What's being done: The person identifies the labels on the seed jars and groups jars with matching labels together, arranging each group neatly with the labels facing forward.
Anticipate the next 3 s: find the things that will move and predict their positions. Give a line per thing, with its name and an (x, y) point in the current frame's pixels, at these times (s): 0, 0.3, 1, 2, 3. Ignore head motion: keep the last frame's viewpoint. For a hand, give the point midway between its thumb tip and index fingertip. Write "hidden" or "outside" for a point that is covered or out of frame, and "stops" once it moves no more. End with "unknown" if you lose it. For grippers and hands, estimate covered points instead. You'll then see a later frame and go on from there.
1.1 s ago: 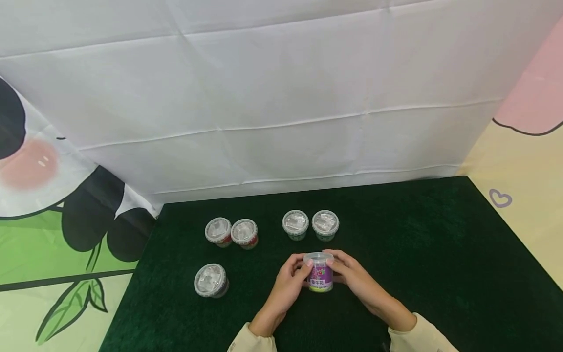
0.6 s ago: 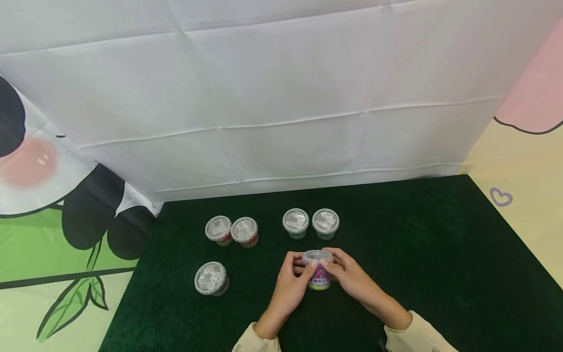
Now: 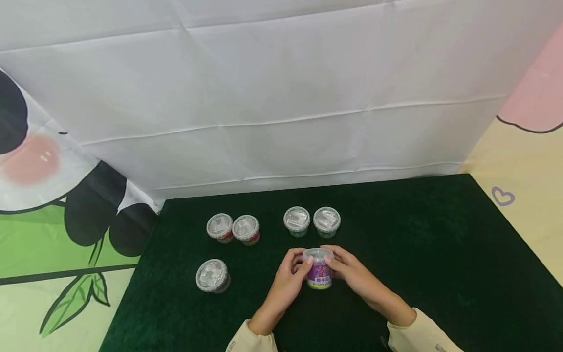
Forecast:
seed jar with purple label: (319, 269) (317, 269) (300, 268) (267, 269) (246, 274)
left hand: (302, 252) (300, 253) (285, 254) (254, 267) (233, 272)
right hand: (315, 249) (314, 250) (297, 253) (264, 262) (241, 270)

